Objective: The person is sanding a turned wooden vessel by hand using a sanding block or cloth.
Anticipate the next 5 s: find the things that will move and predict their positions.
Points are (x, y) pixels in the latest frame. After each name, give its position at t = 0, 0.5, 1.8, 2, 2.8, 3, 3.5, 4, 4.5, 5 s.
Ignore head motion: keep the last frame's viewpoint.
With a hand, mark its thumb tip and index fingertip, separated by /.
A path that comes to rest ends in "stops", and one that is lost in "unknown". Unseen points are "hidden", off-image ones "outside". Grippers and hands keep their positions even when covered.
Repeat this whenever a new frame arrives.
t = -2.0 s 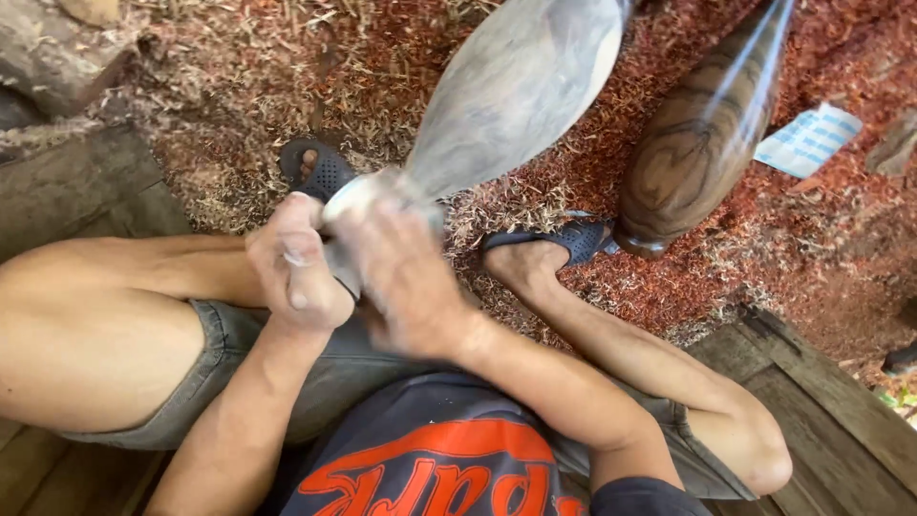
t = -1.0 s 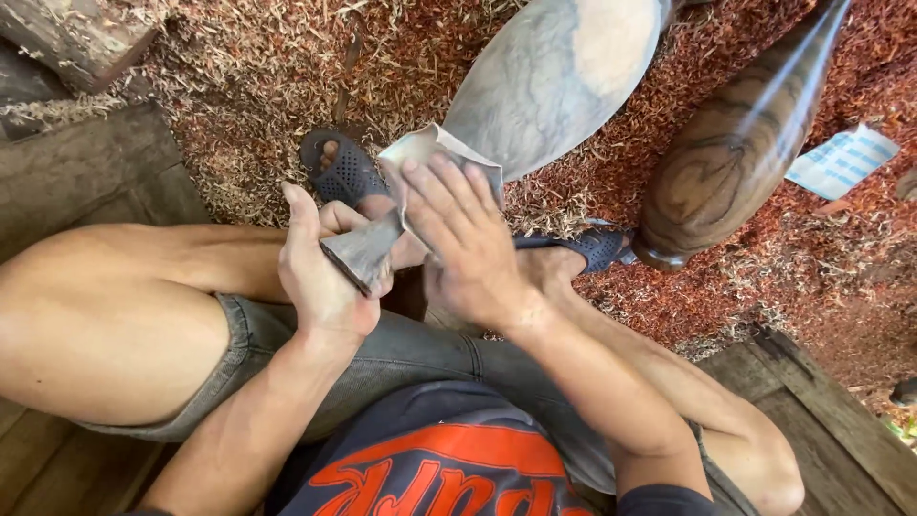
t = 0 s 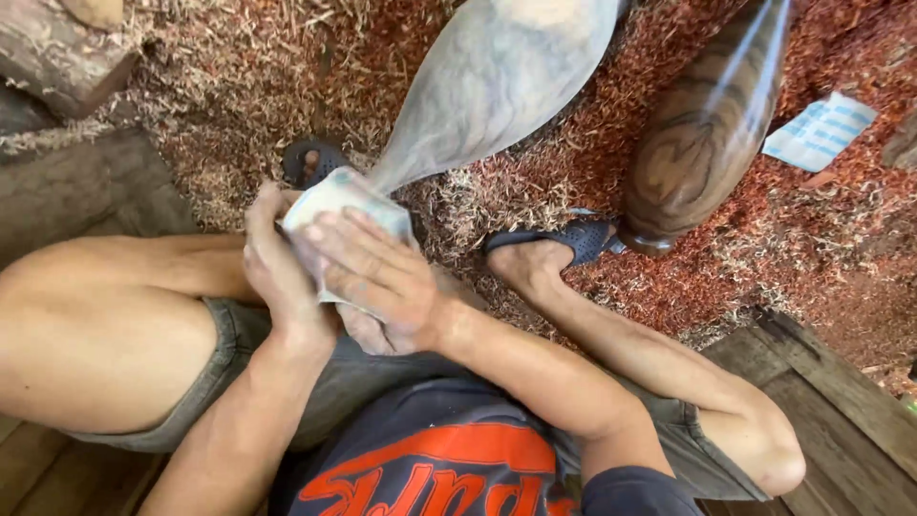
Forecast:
pale unfinished wooden vase: (473, 109) (471, 110) (498, 95) (495, 105) (471, 114) (472, 107) (488, 103) (483, 113) (484, 101) (481, 93)
curled sandpaper sheet: (344, 226) (359, 196) (447, 130) (399, 177) (346, 216) (352, 220) (415, 161) (396, 162) (465, 145) (401, 129)
left hand: (258, 199)/(304, 214) (275, 194)/(317, 196) (242, 170)/(328, 220) (242, 177)/(329, 220) (219, 220)/(295, 218) (229, 200)/(318, 182) (253, 182)/(339, 188) (233, 196)/(315, 197) (238, 213)/(305, 208) (230, 162)/(296, 214)
right hand: (372, 256)/(348, 222) (370, 254)/(348, 230) (371, 267)/(346, 220) (376, 269)/(362, 246) (402, 269)/(345, 220) (390, 274)/(341, 236) (393, 260)/(363, 216) (380, 274)/(338, 214) (438, 202)/(412, 174) (397, 241)/(354, 190)

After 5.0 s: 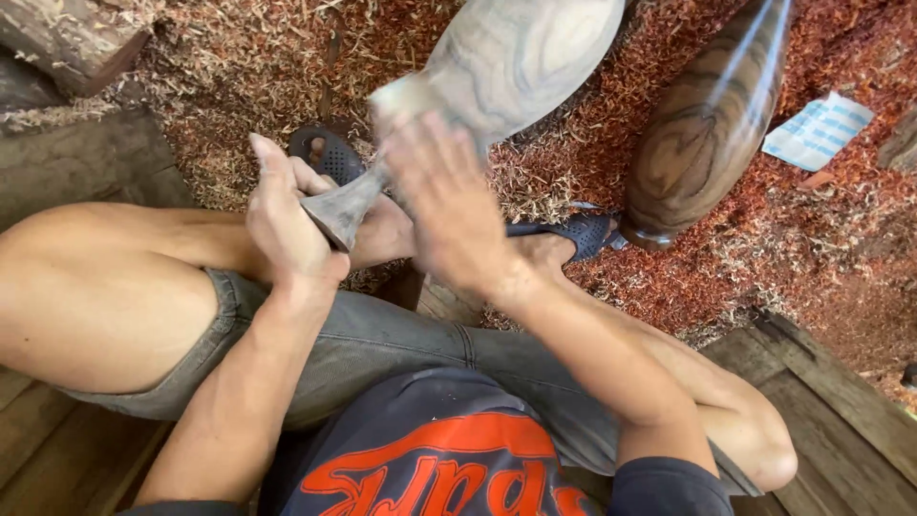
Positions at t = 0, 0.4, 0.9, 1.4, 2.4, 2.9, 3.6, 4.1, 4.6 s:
pale unfinished wooden vase: (502, 83) (499, 93) (497, 98) (488, 77) (487, 97) (476, 89) (475, 87) (492, 86) (518, 89)
curled sandpaper sheet: (418, 118) (373, 164) (350, 201) (367, 144) (370, 161) (366, 180) (309, 178) (491, 106) (427, 123)
left hand: (248, 141)/(310, 197) (256, 158)/(314, 196) (224, 163)/(291, 196) (236, 116)/(287, 177) (227, 153)/(300, 202) (217, 134)/(287, 179) (255, 160)/(276, 156) (282, 194)/(317, 201) (278, 130)/(348, 188)
right hand: (408, 231)/(369, 176) (421, 232)/(371, 176) (407, 259)/(350, 202) (385, 248)/(352, 172) (384, 265)/(339, 191) (370, 271)/(336, 213) (369, 249)/(306, 188) (479, 176)/(455, 110) (414, 188)/(392, 150)

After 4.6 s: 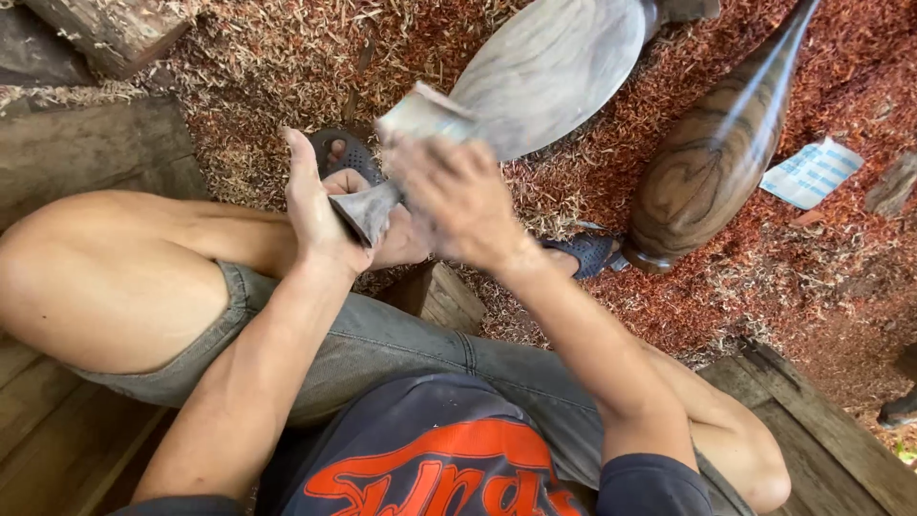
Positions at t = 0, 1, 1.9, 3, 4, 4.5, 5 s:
pale unfinished wooden vase: (516, 100) (504, 102) (490, 95) (503, 85) (496, 100) stops
curled sandpaper sheet: (427, 132) (416, 158) (381, 172) (446, 123) (384, 156) (362, 156) (362, 176)
left hand: (280, 136)/(348, 194) (245, 166)/(319, 176) (280, 160)/(322, 198) (251, 155)/(325, 205) (266, 170)/(323, 197) (271, 170)/(328, 180) (257, 166)/(328, 171)
right hand: (413, 195)/(392, 157) (394, 231)/(375, 183) (386, 246)/(360, 216) (445, 176)/(418, 148) (387, 223)/(359, 200) (381, 222)/(352, 195) (405, 216)/(378, 187)

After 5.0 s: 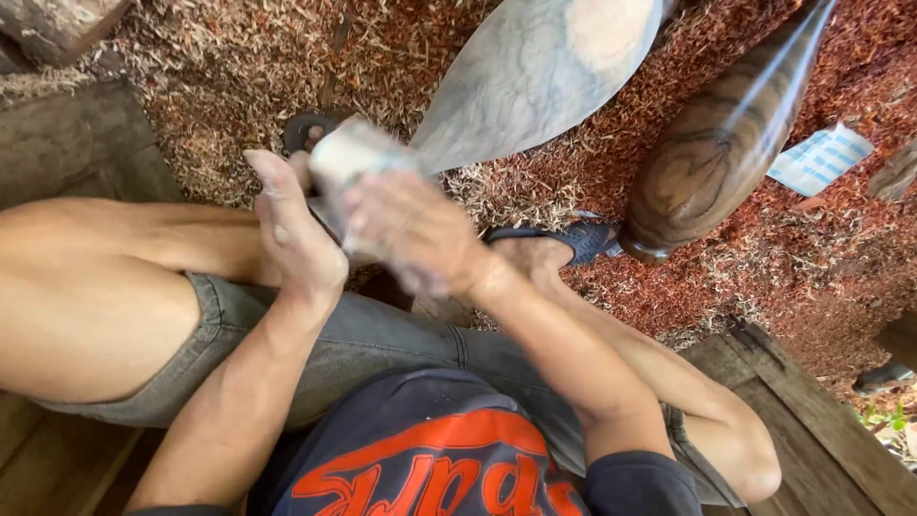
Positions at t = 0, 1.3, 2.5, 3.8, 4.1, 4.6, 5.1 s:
curled sandpaper sheet: (364, 175) (363, 196) (433, 153) (401, 155) (369, 190) (372, 158) (405, 135)
left hand: (251, 164)/(327, 169) (269, 159)/(329, 181) (260, 160)/(324, 194) (270, 105)/(316, 172) (280, 131)/(321, 168) (274, 138)/(321, 169) (277, 140)/(320, 178)
right hand: (408, 218)/(380, 188) (372, 247)/(351, 217) (400, 222)/(382, 195) (408, 224)/(386, 190) (399, 230)/(374, 197) (380, 229)/(363, 201) (382, 226)/(360, 186)

